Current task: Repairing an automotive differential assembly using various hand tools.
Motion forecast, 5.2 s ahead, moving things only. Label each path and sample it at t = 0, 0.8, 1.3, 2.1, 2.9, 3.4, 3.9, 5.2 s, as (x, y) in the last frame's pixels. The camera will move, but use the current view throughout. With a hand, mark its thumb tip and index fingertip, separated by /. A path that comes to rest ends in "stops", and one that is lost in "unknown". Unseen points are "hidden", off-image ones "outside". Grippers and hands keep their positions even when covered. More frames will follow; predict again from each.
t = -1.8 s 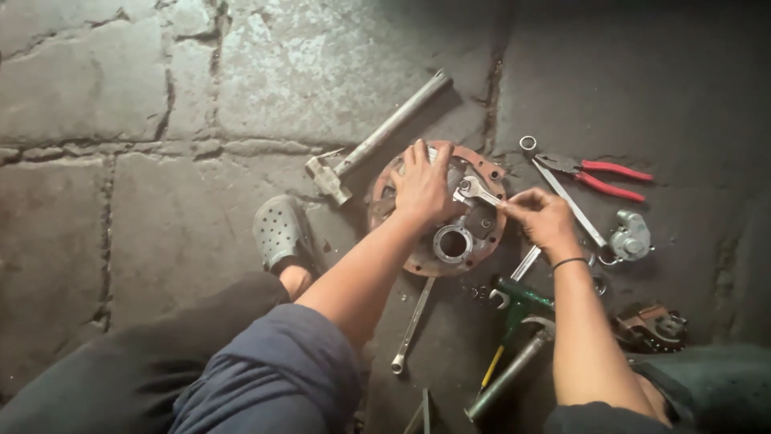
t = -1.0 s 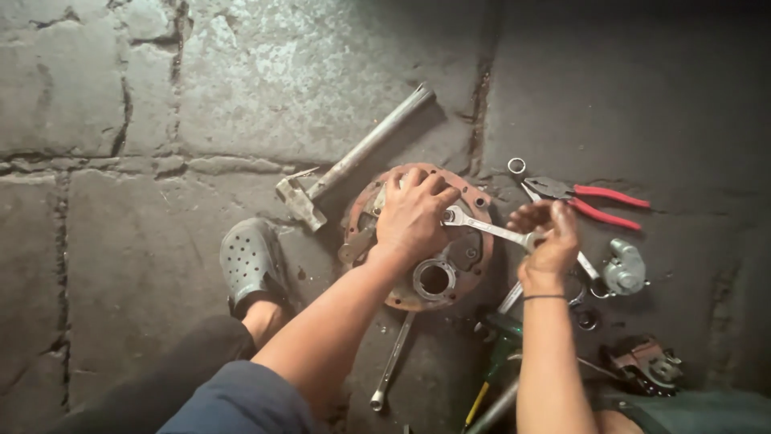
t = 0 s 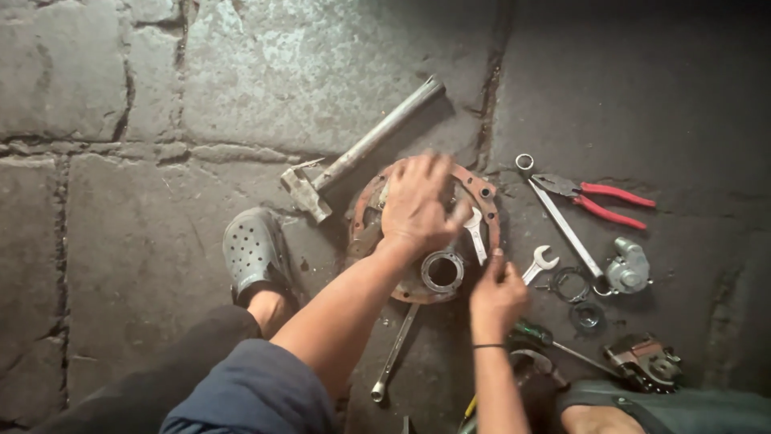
double open-ended steel wrench: (481, 251) (473, 248) (474, 239) (467, 241) (457, 299) (440, 298) (455, 259) (477, 264)
round differential assembly with rusty flange: (425, 230) (419, 226) (427, 225) (422, 236) (414, 262) (421, 265) (420, 254) (417, 244)
left hand: (470, 220)/(454, 177) (430, 163)/(405, 165) (434, 161)/(407, 165) (434, 169)/(407, 172) (451, 202)/(425, 196) (468, 220)/(434, 197) (411, 246)/(434, 185) (422, 223)/(440, 187)
right hand: (496, 250)/(495, 277) (494, 245)/(492, 266) (471, 246)/(485, 270) (465, 244)/(473, 261) (462, 275)/(459, 268) (451, 275)/(437, 265) (462, 251)/(467, 254) (471, 258)/(477, 260)

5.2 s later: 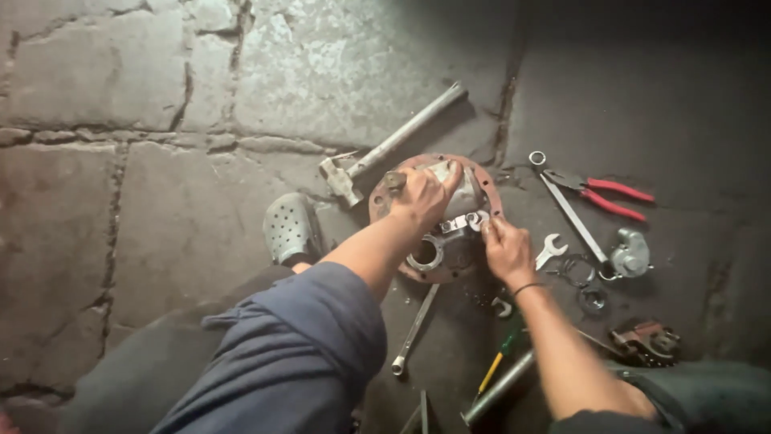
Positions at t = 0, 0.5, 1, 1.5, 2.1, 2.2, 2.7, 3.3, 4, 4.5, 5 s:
double open-ended steel wrench: (488, 234) (469, 241) (487, 237) (480, 240) (455, 255) (463, 245) (539, 209) (455, 252) (478, 231) (525, 221) (431, 289)
round differential assembly with rusty flange: (435, 217) (435, 224) (437, 221) (439, 217) (438, 218) (438, 220) (432, 220) (433, 221) (435, 224) (424, 235) (424, 236)
left hand: (440, 199)/(457, 167) (437, 200)/(455, 168) (442, 198)/(457, 165) (441, 196)/(455, 164) (442, 193)/(455, 163) (440, 194)/(453, 162) (440, 198)/(456, 162) (439, 195)/(452, 165) (435, 202)/(442, 167) (434, 216)/(457, 183) (437, 215)/(464, 194)
right hand: (483, 228)/(487, 232) (475, 232)/(476, 238) (483, 228)/(487, 233) (481, 237)/(479, 240) (474, 227)/(471, 234) (476, 229)/(474, 238) (530, 202)/(535, 209) (460, 244)/(456, 247) (473, 222)/(475, 229) (517, 220)/(521, 224) (445, 271)/(433, 272)

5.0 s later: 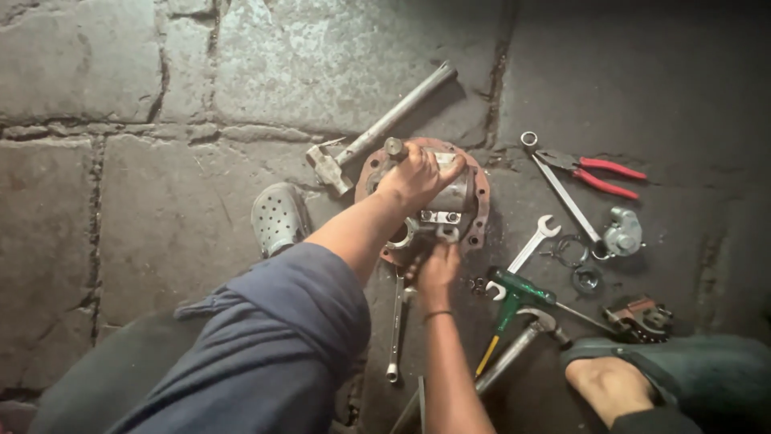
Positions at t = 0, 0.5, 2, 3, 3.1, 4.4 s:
double open-ended steel wrench: (431, 256) (462, 229) (424, 244) (449, 239) (454, 221) (469, 255)
left hand: (435, 180)/(462, 157) (431, 176)/(459, 151) (427, 175)/(457, 151) (431, 172)/(454, 140) (429, 175)/(445, 141) (408, 186)/(415, 191)
right hand: (445, 236)/(433, 238) (460, 231)/(457, 231) (451, 221)/(441, 217) (461, 209)/(452, 214) (464, 206)/(461, 213) (486, 224)/(470, 235)

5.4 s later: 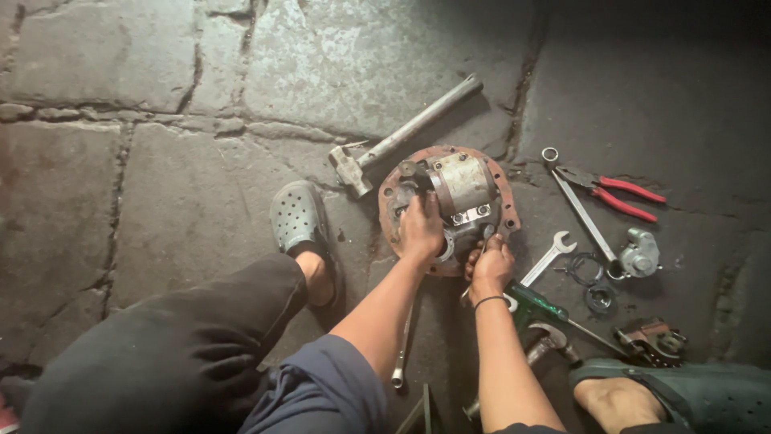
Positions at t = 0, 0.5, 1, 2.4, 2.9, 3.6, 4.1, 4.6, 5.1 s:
double open-ended steel wrench: (479, 260) (479, 259) (480, 257) (481, 260) (480, 259) (475, 235) (481, 231) (490, 230) (511, 262)
left hand: (435, 196)/(426, 202) (435, 199)/(427, 196) (420, 187)/(418, 212) (432, 195)/(431, 199) (432, 194)/(422, 202) (440, 146)/(452, 155) (425, 148)/(430, 168) (435, 167)/(432, 181) (463, 160)/(443, 155)
right hand: (500, 232)/(482, 243) (501, 232)/(482, 241) (501, 231)/(481, 240) (503, 233)/(483, 243) (503, 233)/(482, 242) (487, 217)/(475, 224) (486, 217)/(485, 229) (490, 225)/(490, 236) (510, 256)/(509, 262)

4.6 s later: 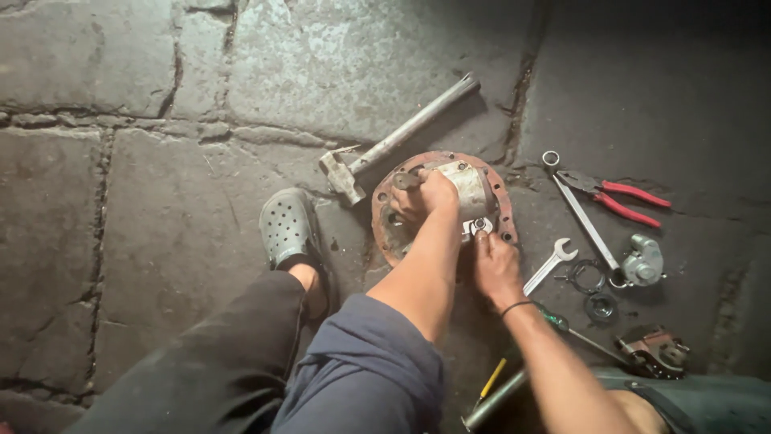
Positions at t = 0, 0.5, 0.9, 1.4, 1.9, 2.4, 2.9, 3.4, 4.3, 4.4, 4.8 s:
double open-ended steel wrench: (484, 237) (506, 270) (464, 247) (460, 249) (470, 256) (459, 246) (459, 246) (475, 251) (472, 254) (479, 254) (463, 252)
round differential assembly with rusty flange: (443, 217) (430, 217) (437, 217) (437, 218) (427, 216) (433, 215) (437, 214) (437, 217) stops
left hand: (427, 170)/(424, 184) (455, 166)/(434, 161) (437, 165)/(427, 174) (434, 169)/(420, 173) (440, 166)/(443, 171) (439, 167)/(435, 170) (437, 164)/(425, 169) (438, 169)/(424, 167) (446, 173)/(430, 170) stops
right hand: (484, 233)/(484, 243) (505, 264)/(504, 269) (453, 254)/(446, 252) (449, 252)/(452, 247) (457, 249)/(461, 252) (459, 250)/(459, 250) (445, 248)/(444, 244) (477, 252)/(473, 259) (471, 261)/(475, 259) (483, 251)/(485, 258) (463, 252)/(447, 248)

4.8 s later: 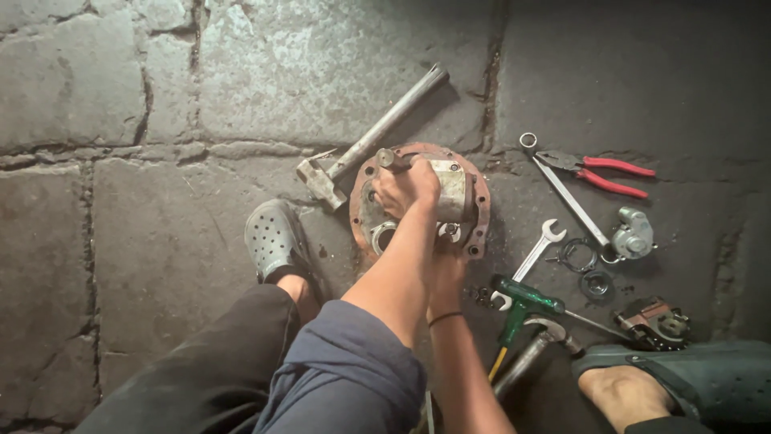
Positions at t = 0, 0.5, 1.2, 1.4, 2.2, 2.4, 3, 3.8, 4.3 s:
double open-ended steel wrench: (447, 237) (451, 235) (445, 237) (445, 238) (447, 253) (497, 253) (467, 309) stops
left hand: (414, 160)/(402, 162) (415, 158)/(420, 163) (410, 159)/(396, 159) (409, 158)/(395, 157) (408, 165)/(401, 167) (417, 165)/(399, 162) (375, 204)/(362, 201) (422, 288)/(415, 253) (411, 306)/(405, 255)
right hand: (447, 238)/(431, 236) (458, 228)/(455, 236) (449, 239)/(438, 244) (449, 231)/(434, 243) (438, 245)/(441, 242) (476, 254)/(484, 246) (466, 291)/(472, 280) (467, 291)/(466, 288) (468, 291)/(464, 291)

